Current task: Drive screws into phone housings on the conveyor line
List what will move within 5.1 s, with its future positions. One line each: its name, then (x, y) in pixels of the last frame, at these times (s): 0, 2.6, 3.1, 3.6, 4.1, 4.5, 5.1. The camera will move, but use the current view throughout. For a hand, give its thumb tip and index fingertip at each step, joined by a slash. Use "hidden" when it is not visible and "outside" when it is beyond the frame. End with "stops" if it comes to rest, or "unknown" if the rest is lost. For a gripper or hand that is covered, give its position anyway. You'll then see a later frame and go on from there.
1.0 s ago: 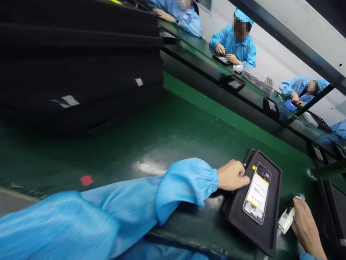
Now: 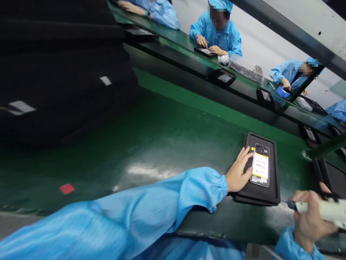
white electric screwdriver: (324, 210) (312, 165) (323, 195) (305, 183) (294, 176) stops
left hand: (249, 169)/(254, 155) (316, 176)/(325, 154) (269, 148)/(270, 141) (249, 154)/(248, 143) stops

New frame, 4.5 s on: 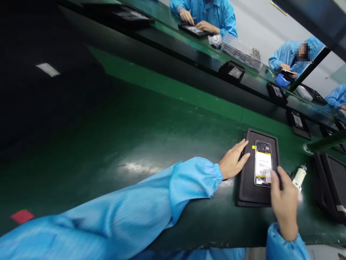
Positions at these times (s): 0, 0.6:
right hand: (273, 176)/(277, 169) (287, 170)/(283, 165)

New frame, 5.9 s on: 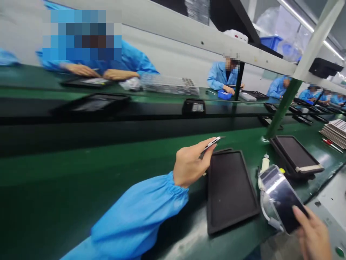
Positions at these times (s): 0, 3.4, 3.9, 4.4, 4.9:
left hand: (215, 145)/(217, 140) (223, 155)/(225, 151) (222, 154)/(226, 149) (217, 156)/(225, 149) (215, 159)/(225, 151)

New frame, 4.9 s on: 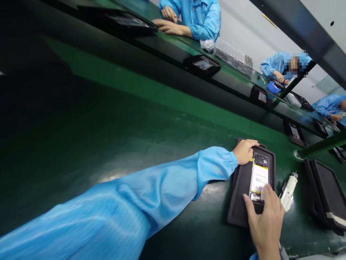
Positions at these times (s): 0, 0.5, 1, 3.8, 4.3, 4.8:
phone with exposed battery: (259, 178) (274, 179) (261, 182) hidden hidden hidden
phone with exposed battery: (295, 132) (295, 132) (295, 132) (295, 132) (295, 132) (279, 128)
left hand: (249, 149)/(260, 146) (250, 149)/(260, 145) (250, 149)/(259, 145) (253, 143)/(250, 136) unknown
right hand: (248, 198)/(264, 187) (277, 197)/(280, 189) (278, 201)/(282, 193) (240, 212)/(241, 200) unknown

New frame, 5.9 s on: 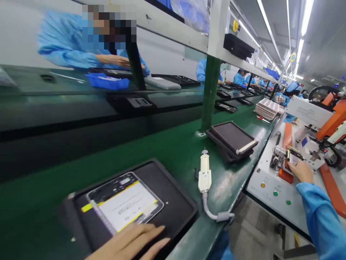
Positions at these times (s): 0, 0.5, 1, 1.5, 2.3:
phone with exposed battery: (295, 157) (301, 152) (258, 170) (136, 219) (95, 220)
phone with exposed battery: (125, 204) (134, 195) (137, 189) (88, 175) (200, 194)
right hand: (290, 162)/(296, 167) (302, 160)/(301, 162) unknown

